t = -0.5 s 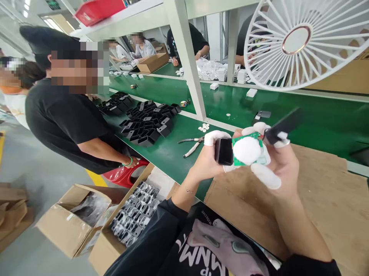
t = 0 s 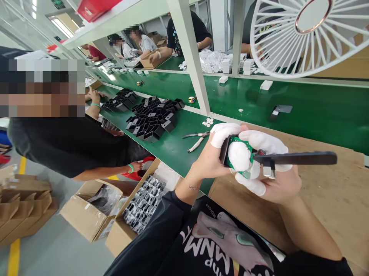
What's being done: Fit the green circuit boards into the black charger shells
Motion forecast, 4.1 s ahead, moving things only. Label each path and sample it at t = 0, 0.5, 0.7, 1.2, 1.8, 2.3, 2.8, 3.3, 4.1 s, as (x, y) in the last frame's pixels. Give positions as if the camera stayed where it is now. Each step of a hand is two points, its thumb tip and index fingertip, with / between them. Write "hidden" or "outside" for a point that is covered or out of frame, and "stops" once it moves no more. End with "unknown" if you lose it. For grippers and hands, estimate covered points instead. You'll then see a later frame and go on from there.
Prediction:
black charger shell: (226, 152) (224, 152) (224, 152) (226, 150) (227, 152) (222, 150) (217, 154) (217, 157) (209, 165)
green circuit board with black plug cap: (240, 155) (236, 155) (235, 155) (234, 153) (233, 155) (229, 151) (221, 153) (219, 157) (211, 162)
left hand: (251, 177)/(241, 132) (252, 177)/(241, 134) (251, 173)/(240, 134) (250, 171)/(238, 132) (249, 172)/(240, 134) (238, 153)/(233, 136) (232, 159)/(226, 137) (228, 163)/(223, 142) (217, 170)/(213, 155)
right hand: (235, 173)/(242, 139) (229, 173)/(236, 145) (230, 171)/(237, 144) (231, 166)/(232, 145) (232, 168)/(232, 147) (222, 158)/(225, 139) (226, 146)/(222, 132) (227, 140)/(227, 141) (212, 159)/(213, 154)

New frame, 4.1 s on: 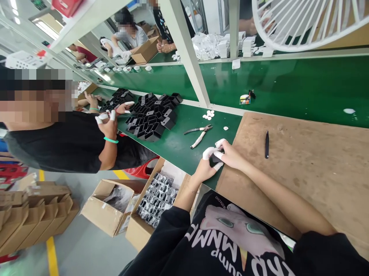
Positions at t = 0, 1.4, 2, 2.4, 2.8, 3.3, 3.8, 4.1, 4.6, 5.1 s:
black charger shell: (214, 159) (190, 161) (203, 160) (202, 164) (200, 154) (190, 140) (205, 117) (214, 113) (215, 100) (223, 101)
green circuit board with black plug cap: (216, 156) (181, 166) (186, 158) (190, 152) (194, 145) (178, 137) (199, 121) (213, 110) (217, 100) (227, 98)
green circuit board with black plug cap: (246, 99) (248, 139) (246, 145) (246, 144) (247, 145) stops
left hand: (222, 164)/(217, 149) (195, 168)/(192, 157) (199, 167)/(198, 158) (200, 170)/(198, 161) (192, 151)/(200, 148) (184, 147)/(182, 138) (218, 127)/(220, 92) (221, 123)/(221, 97) (216, 103)/(215, 80) (221, 97)/(227, 78)
right hand: (217, 154)/(217, 148) (249, 138)/(249, 127) (243, 144)/(247, 131) (244, 145)/(247, 131) (218, 157)/(220, 132) (197, 149)/(189, 127) (216, 125)/(200, 89) (231, 85)/(227, 78) (220, 102)/(216, 103) (233, 102)/(226, 105)

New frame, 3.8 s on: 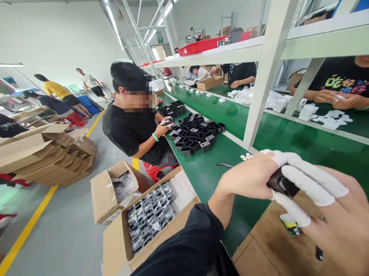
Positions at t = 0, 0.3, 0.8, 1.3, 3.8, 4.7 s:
black charger shell: (278, 182) (278, 173) (285, 161) (296, 168) (311, 165) (304, 159)
green circuit board with black plug cap: (261, 175) (284, 172) (288, 163) (302, 167) (317, 169) (313, 160)
left hand: (286, 197)/(304, 166) (281, 188)/(292, 163) (281, 164)/(292, 147) (291, 162)/(310, 153) (310, 177)/(321, 148) (299, 169)/(309, 136)
right hand: (287, 196)/(306, 169) (323, 168)/(316, 156) (291, 168)/(282, 166) (306, 175)/(295, 173) unknown

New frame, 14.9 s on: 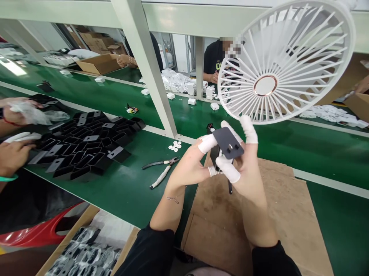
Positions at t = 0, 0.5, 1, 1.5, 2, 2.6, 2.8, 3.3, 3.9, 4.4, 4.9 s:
green circuit board with black plug cap: (221, 159) (200, 168) (180, 196) (171, 201) (169, 202) (171, 196) (156, 203) hidden hidden hidden hidden
black charger shell: (215, 156) (198, 169) (179, 197) (169, 204) (167, 206) (175, 196) (162, 203) (159, 209) (166, 209) (170, 200) (188, 185)
left hand: (230, 173)/(229, 134) (204, 184)/(198, 149) (184, 211)/(183, 184) (177, 206)/(166, 184) (174, 208)/(170, 191) (168, 207)/(166, 192) (156, 216)/(151, 204) (156, 222)/(156, 207) (165, 221)/(165, 206) (166, 206)/(166, 193) (175, 192)/(170, 170)
right hand: (219, 159)/(247, 116) (220, 156)/(208, 130) (178, 193)/(178, 182) (176, 200)/(168, 192) (173, 204)/(173, 184) (197, 192)/(194, 182) (200, 189)/(196, 182) (202, 190)/(196, 186) (205, 191)/(201, 192) (200, 194)/(196, 191) (195, 191)/(195, 173)

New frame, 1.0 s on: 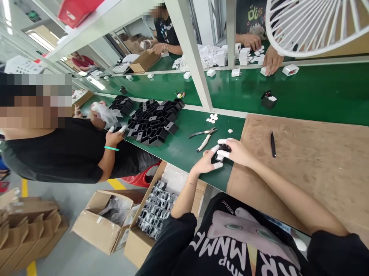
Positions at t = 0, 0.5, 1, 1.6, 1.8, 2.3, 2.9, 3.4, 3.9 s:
green circuit board with black plug cap: (221, 155) (214, 158) (213, 158) (214, 153) (203, 156) hidden hidden hidden hidden
black charger shell: (220, 156) (213, 159) (212, 161) (217, 154) (208, 156) (206, 161) (211, 162) (214, 154) (230, 138)
left hand: (225, 166)/(222, 147) (219, 163)/(208, 146) (216, 164)/(212, 152) (212, 161)/(210, 149) (204, 165)/(201, 155) (205, 170)/(204, 159) (211, 171)/(210, 160) (212, 158)/(210, 149) (220, 140)/(212, 129)
right hand: (219, 152)/(218, 144) (218, 155)/(211, 149) (217, 158)/(215, 143) (236, 151)/(232, 144) (239, 148)/(234, 144) (241, 150)/(235, 147) (243, 152)/(240, 154) (239, 153)/(235, 152) (237, 142)/(235, 130)

